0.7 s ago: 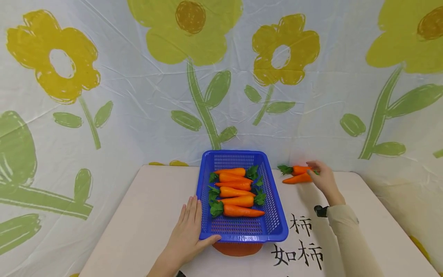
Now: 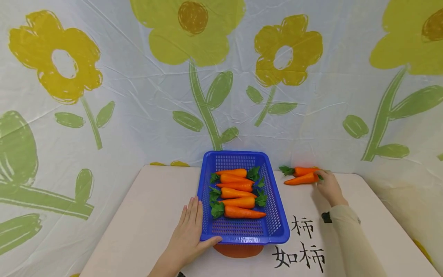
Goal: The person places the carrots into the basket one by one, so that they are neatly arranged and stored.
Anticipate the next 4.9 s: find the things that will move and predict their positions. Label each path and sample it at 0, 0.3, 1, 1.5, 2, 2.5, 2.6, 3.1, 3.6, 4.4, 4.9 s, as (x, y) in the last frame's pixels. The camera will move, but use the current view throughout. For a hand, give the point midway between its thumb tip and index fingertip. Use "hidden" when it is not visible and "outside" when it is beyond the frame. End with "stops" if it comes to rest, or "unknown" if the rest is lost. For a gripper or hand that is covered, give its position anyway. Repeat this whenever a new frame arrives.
orange toy carrot with green leaves: (305, 179) (302, 180) (303, 183) (304, 174) (299, 165) (288, 162) (285, 163) (268, 172) (252, 190) (239, 212) (237, 221)
right hand: (320, 179) (314, 179) (314, 183) (314, 176) (310, 169) (299, 167) (296, 168) (279, 178) (265, 193) (253, 213) (250, 221)

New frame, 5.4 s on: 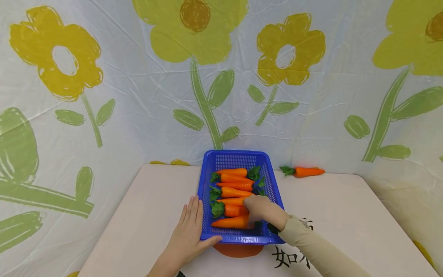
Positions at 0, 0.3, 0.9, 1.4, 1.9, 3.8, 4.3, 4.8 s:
orange toy carrot with green leaves: (304, 172) (304, 172) (304, 172) (304, 172) (304, 172) hidden (313, 182) (311, 170)
right hand: (249, 222) (248, 215) (259, 192) (280, 168) (307, 160) unknown

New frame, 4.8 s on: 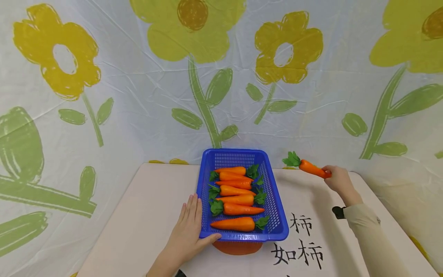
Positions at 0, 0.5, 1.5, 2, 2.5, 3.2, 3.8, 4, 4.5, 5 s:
orange toy carrot with green leaves: (310, 168) (297, 158) (247, 175) (235, 207) (233, 226) (234, 227) (239, 223) (235, 223) (232, 226) (234, 228)
right hand: (328, 176) (315, 167) (266, 185) (255, 209) (246, 227) (245, 226) (252, 222) (247, 222) (248, 227) (249, 223)

